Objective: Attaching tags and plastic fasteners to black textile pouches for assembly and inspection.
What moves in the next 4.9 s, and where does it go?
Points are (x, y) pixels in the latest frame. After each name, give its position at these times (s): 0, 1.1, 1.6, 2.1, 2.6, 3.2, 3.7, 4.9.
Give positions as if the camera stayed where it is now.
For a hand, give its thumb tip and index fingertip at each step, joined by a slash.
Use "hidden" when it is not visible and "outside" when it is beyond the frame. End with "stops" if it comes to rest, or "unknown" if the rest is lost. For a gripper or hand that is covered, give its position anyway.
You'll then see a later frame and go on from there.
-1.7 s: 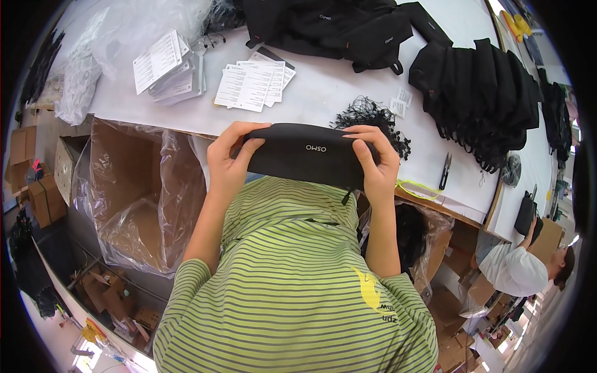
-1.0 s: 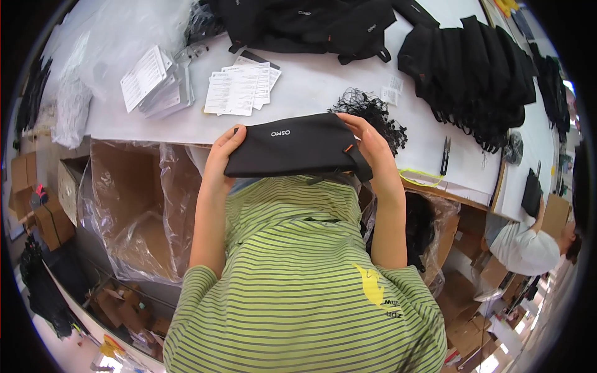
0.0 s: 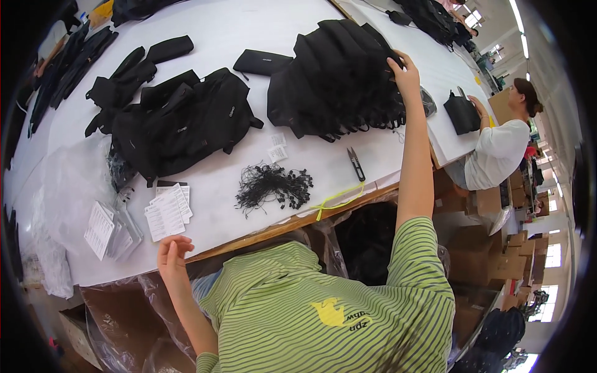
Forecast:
black and white hang tag: (156, 222) (162, 218) (170, 229) (178, 231) (188, 245) (188, 227) (195, 230) (209, 243)
black string tag fastener: hidden (248, 205) (268, 163) (282, 153) (299, 130) (270, 162) (249, 181) (213, 222)
left hand: (174, 242)/(180, 238) (174, 224)/(156, 218) (183, 225)/(174, 219) (169, 228)/(178, 213) (169, 228)/(178, 222) (171, 229)/(191, 226) (184, 229)/(191, 220) (218, 238)/(208, 220)
right hand: (389, 57)/(393, 50) (256, 213)/(256, 209) (271, 132)/(273, 129) (293, 128)/(290, 105) (311, 107)/(322, 85) (276, 144)/(277, 123) (258, 173)/(250, 165) (217, 224)/(206, 209)

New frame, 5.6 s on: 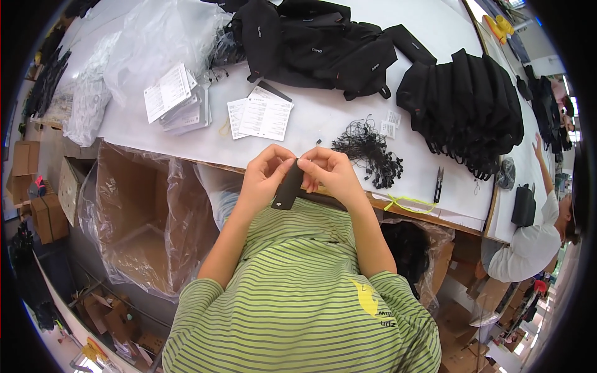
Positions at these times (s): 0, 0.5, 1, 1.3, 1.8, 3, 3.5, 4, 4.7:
black OSMO zip pouch: hidden (334, 56) (339, 124) (337, 128) (329, 129) (329, 129) (329, 129) (329, 129) (340, 134)
black and white hang tag: (288, 186) (310, 185) (327, 195) (329, 195) (336, 189) (322, 202) (320, 203) (324, 203) (336, 209)
black string tag fastener: (308, 154) (327, 162) (343, 169) (341, 166) (335, 158) (330, 182) (328, 185) (328, 182) hidden
left hand: (293, 160)/(295, 160) (325, 79)/(317, 69) (332, 168)/(339, 160) (324, 168)/(333, 160) (288, 143)/(288, 140) (320, 190)/(317, 183) (318, 193)/(313, 186) (321, 191)/(315, 186) (342, 218)/(343, 212)
right hand: (303, 160)/(301, 165) (333, 164)/(327, 168) (347, 172)/(342, 172) (332, 177)/(331, 174) (372, 176)/(378, 167) (338, 176)/(336, 177) (331, 180)/(331, 179) (331, 181)/(335, 183) (343, 153)/(355, 135)

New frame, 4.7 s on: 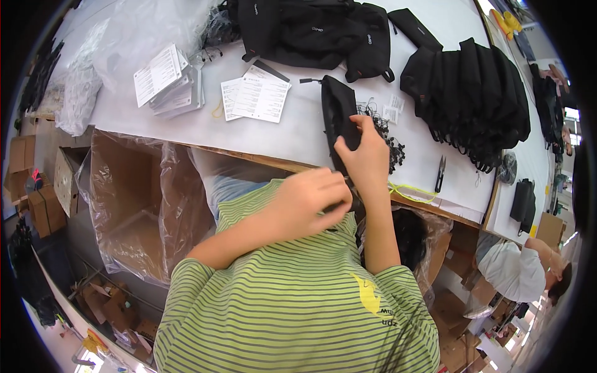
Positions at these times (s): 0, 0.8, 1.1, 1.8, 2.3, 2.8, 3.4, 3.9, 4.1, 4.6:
black OSMO zip pouch: (340, 117) (323, 148) (317, 156) (299, 169) (289, 166) (267, 155) (300, 175) (307, 178) (309, 178) (324, 190)
black and white hang tag: (334, 197) (347, 203) (343, 203) (339, 185) (342, 171) (373, 159) (394, 132) (381, 129) (382, 125) hidden
black string tag fastener: hidden hidden hidden hidden hidden (328, 146) (358, 166) (353, 174) (355, 174) hidden
left hand: (341, 207)/(341, 200) (308, 162)/(320, 152) (295, 173)/(308, 161) (280, 179)/(288, 160) (272, 175)/(292, 153) (253, 168)/(274, 146) (287, 187)/(314, 171) (294, 189)/(323, 177) (295, 189)/(324, 177) (311, 199)/(315, 192)
right hand: (342, 136)/(355, 118) (354, 156)/(352, 125) (340, 154)/(334, 126) (332, 191)/(332, 155) (330, 169)/(327, 153) (364, 164)/(368, 142) (397, 131)/(386, 134) (394, 125)/(379, 128) (394, 124)/(380, 128) (328, 183)/(333, 179)

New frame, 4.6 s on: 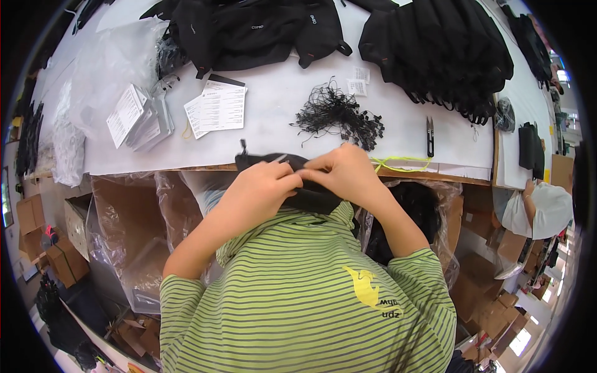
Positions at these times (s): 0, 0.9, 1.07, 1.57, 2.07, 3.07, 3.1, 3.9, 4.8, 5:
black OSMO zip pouch: (297, 182) (311, 184) (325, 174) (289, 117) (259, 112) (286, 132) (287, 134) (234, 117) (247, 103) (241, 102)
small white sachet: (356, 87) (373, 83) (376, 82) hidden hidden hidden hidden hidden hidden hidden
left hand: (289, 194)/(291, 186) (357, 84)/(353, 71) (378, 93)/(375, 84) (273, 129)/(273, 102) (254, 109)/(257, 101) (288, 145)/(291, 123) (289, 145)/(292, 123) (224, 107)/(241, 105) (209, 109)/(229, 94) (210, 110)/(228, 94)
right hand: (302, 174)/(309, 169) (337, 211)/(349, 205) (350, 203)/(360, 196) (321, 160)/(328, 150) (302, 139)/(300, 140) (314, 105)/(316, 82) (317, 101)/(321, 78) (268, 185)/(269, 171) (282, 173)/(285, 153) (275, 167)/(282, 148)

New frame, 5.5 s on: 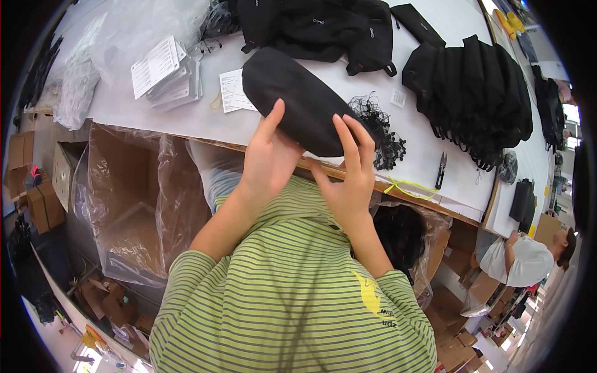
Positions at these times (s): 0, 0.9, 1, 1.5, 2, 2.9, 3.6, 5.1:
black OSMO zip pouch: (300, 101) (317, 157) (349, 155) (554, 124) (527, 111) hidden hidden hidden
black and white hang tag: hidden hidden hidden hidden (249, 88) (245, 76) (271, 83) (308, 124)
black string tag fastener: hidden hidden hidden hidden hidden (376, 92) (422, 81) (351, 96)
left hand: (273, 101)/(295, 90) (271, 141)/(277, 133) (270, 134)/(282, 125) (249, 118)/(261, 113) (246, 108)/(245, 90) (252, 87)/(237, 76) (273, 80)/(271, 67) (314, 124)/(322, 104)
right hand: (317, 161)/(339, 120) (364, 156)/(364, 147) (401, 150)/(401, 144) (550, 143)/(553, 147) (532, 123)/(538, 126) (373, 91)/(380, 93) (437, 61)/(443, 51) (344, 108)/(346, 103)

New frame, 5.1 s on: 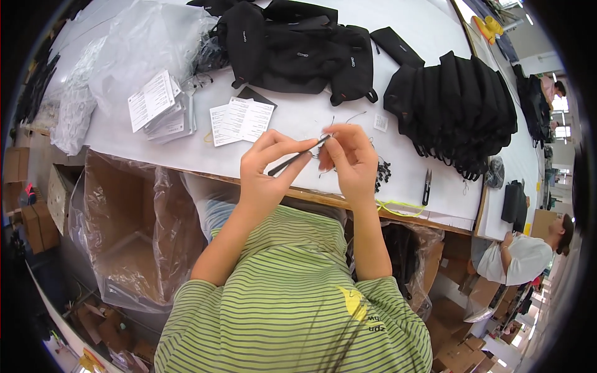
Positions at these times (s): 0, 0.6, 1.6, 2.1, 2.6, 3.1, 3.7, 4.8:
black OSMO zip pouch: (245, 41) (245, 41) (245, 41) (262, 51) (275, 115) (272, 122) stops
black and white hang tag: (297, 157) (309, 158) (283, 175) (299, 161) (301, 174) (306, 171) (314, 167) (298, 187)
black string tag fastener: (336, 128) (324, 142) (308, 158) (316, 142) (302, 153) (306, 156) (305, 159) (301, 170)
left hand: (302, 157)/(309, 137) (309, 165)/(313, 151) (257, 101)/(251, 99) (277, 110)/(263, 109) (287, 152)/(288, 146) (283, 168)/(284, 157) (276, 163)/(277, 158) (289, 179)/(288, 174)
right hand: (329, 140)/(331, 135) (320, 155)/(319, 150) (310, 164)/(305, 167) (317, 155)/(313, 154) (298, 159)/(298, 155) (293, 173)/(291, 165) (332, 160)/(334, 159) (306, 170)/(304, 170)

